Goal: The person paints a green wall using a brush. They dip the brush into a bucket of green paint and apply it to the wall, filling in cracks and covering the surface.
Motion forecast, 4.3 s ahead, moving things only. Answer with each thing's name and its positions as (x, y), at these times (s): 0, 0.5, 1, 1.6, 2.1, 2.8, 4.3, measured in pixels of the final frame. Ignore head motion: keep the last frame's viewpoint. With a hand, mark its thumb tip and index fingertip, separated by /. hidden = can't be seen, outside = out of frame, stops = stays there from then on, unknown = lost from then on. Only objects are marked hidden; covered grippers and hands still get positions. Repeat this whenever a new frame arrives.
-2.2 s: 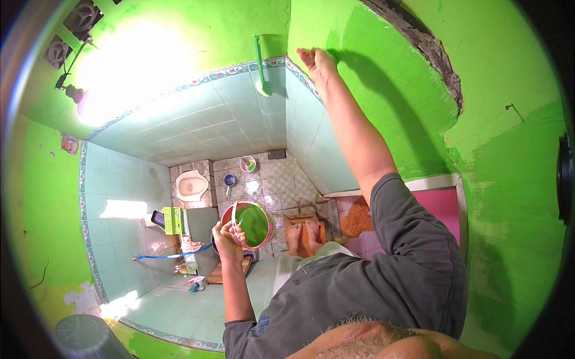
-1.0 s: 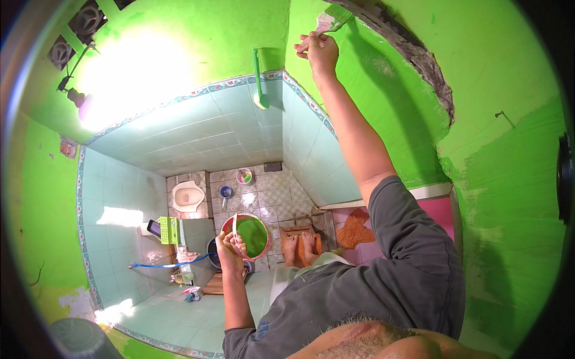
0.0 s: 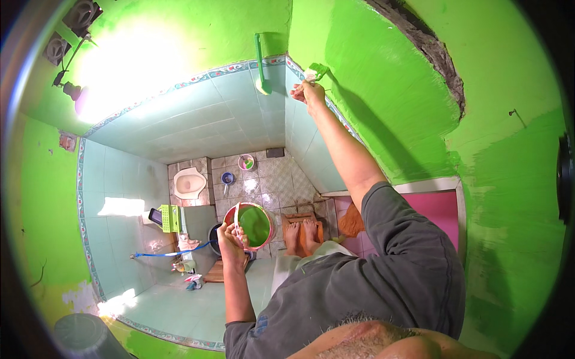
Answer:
white-handled paintbrush: (310, 76) (310, 83) (322, 71) (320, 67) (316, 87) (317, 53) (313, 26)
right hand: (305, 79)/(300, 86) (309, 88)/(306, 92) (313, 69)/(311, 75) (309, 70)/(306, 76) (306, 84)/(305, 85) (309, 61)/(310, 67) (302, 29)/(300, 38)

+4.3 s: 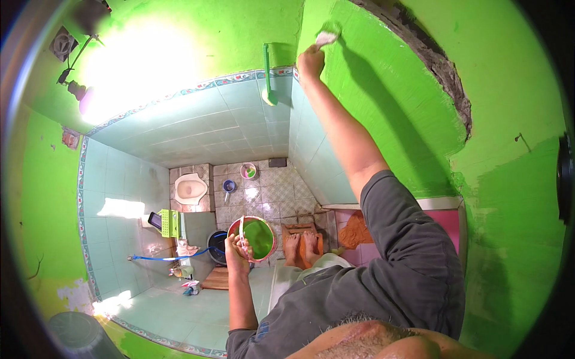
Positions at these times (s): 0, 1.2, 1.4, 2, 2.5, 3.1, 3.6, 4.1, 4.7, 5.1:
white-handled paintbrush: (324, 39) (311, 18) (318, 42) (273, 133) (240, 196) (244, 192) (252, 191) (264, 157) (312, 63) (299, 61)
red bucket of green paint: (252, 239) (246, 244) (247, 237) (241, 217) (232, 201) (239, 205) (233, 204) (234, 209) (240, 232) (241, 230)
left hand: (231, 235)/(242, 235) (225, 242)/(234, 244) (227, 235)/(236, 237) (215, 211)/(229, 211) (205, 189)/(224, 187) (208, 188)/(229, 186) (202, 191)/(223, 187) (197, 206)/(217, 201) (209, 230)/(226, 228) (212, 230)/(229, 228)
right hand: (314, 43)/(311, 51) (298, 20)/(297, 27) (312, 48)/(307, 57) (287, 139)/(288, 140) (245, 195)/(247, 192) (251, 190)/(257, 187) (267, 185)/(270, 192) (278, 169)/(273, 172) (301, 59)/(293, 62) (290, 58)/(283, 61)

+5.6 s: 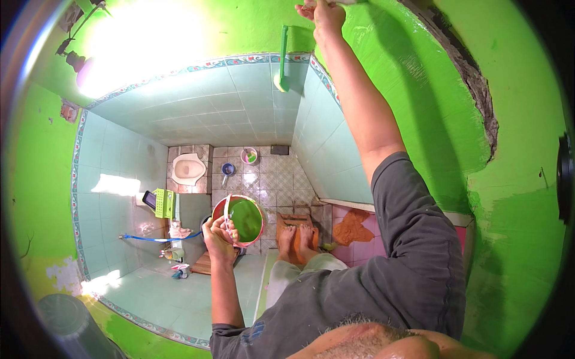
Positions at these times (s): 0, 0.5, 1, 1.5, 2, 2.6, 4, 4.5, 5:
white-handled paintbrush: (339, 3) (326, 41) (330, 39) (317, 65) (332, 9) (322, 68) (330, 46) (332, 57) (333, 68)
red bucket of green paint: (239, 221) (239, 223) (240, 221) (244, 227) (245, 226) (246, 226) (246, 228) stops
left hand: (209, 218)/(227, 217) (210, 221)/(227, 220) (213, 218)/(229, 218) (219, 224)/(233, 223) (221, 223)/(235, 223) (222, 223)/(236, 224) stops
right hand: (321, 0)/(314, 4) (311, 42)/(307, 48) (315, 40)/(312, 44) (307, 65)/(303, 70) (319, 14)/(313, 18) (315, 65)/(309, 67) (324, 50)/(314, 60) (320, 63)/(313, 73) (322, 71)/(317, 78)

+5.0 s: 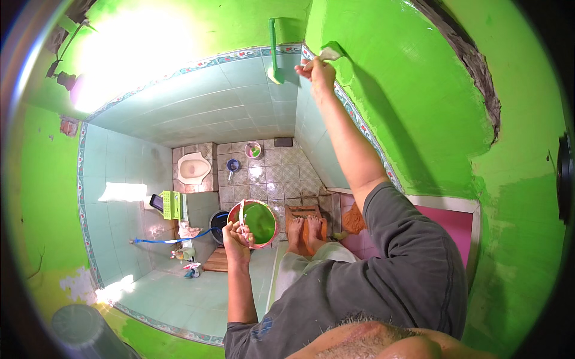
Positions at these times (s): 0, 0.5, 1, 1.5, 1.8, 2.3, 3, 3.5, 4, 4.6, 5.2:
white-handled paintbrush: (327, 55) (321, 56) (316, 11) (314, 19) (303, 43) (312, 47) (327, 52) (304, 77) (311, 68) (310, 46) (308, 25)
right hand: (316, 59)/(311, 67) (309, 64)/(307, 69) (306, 15)/(301, 22) (302, 25)/(299, 32) (292, 46)/(289, 45) outside (321, 49)/(318, 55) (302, 79)/(297, 93) (304, 75)/(301, 81) (300, 45)/(296, 46) (298, 28)/(291, 38)

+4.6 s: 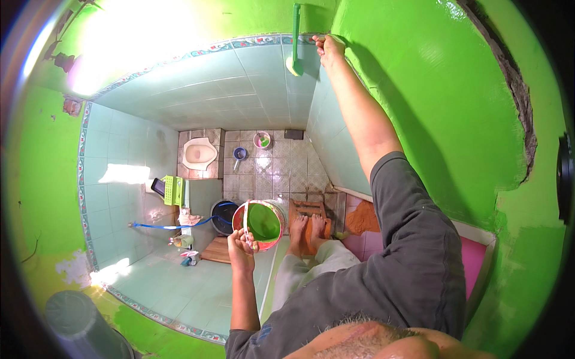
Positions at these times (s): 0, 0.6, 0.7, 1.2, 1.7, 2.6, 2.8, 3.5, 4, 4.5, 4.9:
white-handled paintbrush: (333, 39) (333, 16) (328, 38) (304, 162) (299, 227) (289, 208) (287, 204) (297, 214) (351, 156) (363, 82) (361, 70)
red bucket of green paint: (259, 224) (259, 230) (259, 232) (257, 233) (272, 226) (281, 241) (274, 242) (270, 227) (259, 224) (253, 242) (252, 236)
left hand: (234, 231)/(246, 229) (235, 231)/(248, 228) (234, 233)/(247, 231) (236, 226)/(247, 226) (246, 207)/(264, 210) (255, 205)/(284, 213) (250, 205)/(280, 211) (231, 194)/(266, 195) (220, 209)/(245, 210) (218, 231)/(238, 231) (220, 231)/(238, 232)
right hand: (322, 37)/(318, 37) (321, 18)/(313, 28) (316, 40)/(308, 51) (313, 175)/(314, 178) (320, 236)/(320, 225) (281, 207)/(282, 202) (289, 210)/(294, 203) (322, 224)/(318, 227) (351, 175)/(340, 176) (349, 77)/(344, 82) (345, 66)/(340, 67)

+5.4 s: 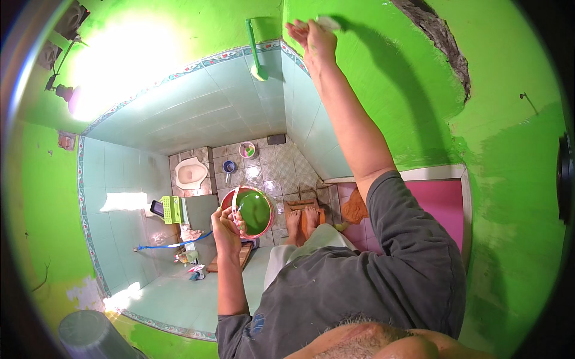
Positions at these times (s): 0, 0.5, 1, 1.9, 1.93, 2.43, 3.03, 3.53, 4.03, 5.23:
white-handled paintbrush: (324, 24) (311, 64) (320, 33) (332, 33) (330, 22) (329, 79) (323, 66) (330, 86) (331, 90) (310, 52)
left hand: (219, 207)/(234, 207) (221, 211)/(236, 211) (224, 212)/(238, 212) (229, 212)/(243, 212) (229, 212)/(243, 212) (230, 209)/(244, 210) (230, 208)/(244, 209) (231, 210)/(244, 211) (230, 210)/(243, 212) (229, 217)/(240, 218)
right hand: (311, 22)/(303, 27) (299, 69)/(299, 72) (306, 27)/(299, 29) (318, 26)/(308, 30) (318, 18)/(308, 22) (318, 72)/(314, 74) (309, 67)/(302, 75) (320, 82)/(314, 88) (318, 85)/(312, 92) (296, 49)/(289, 51)

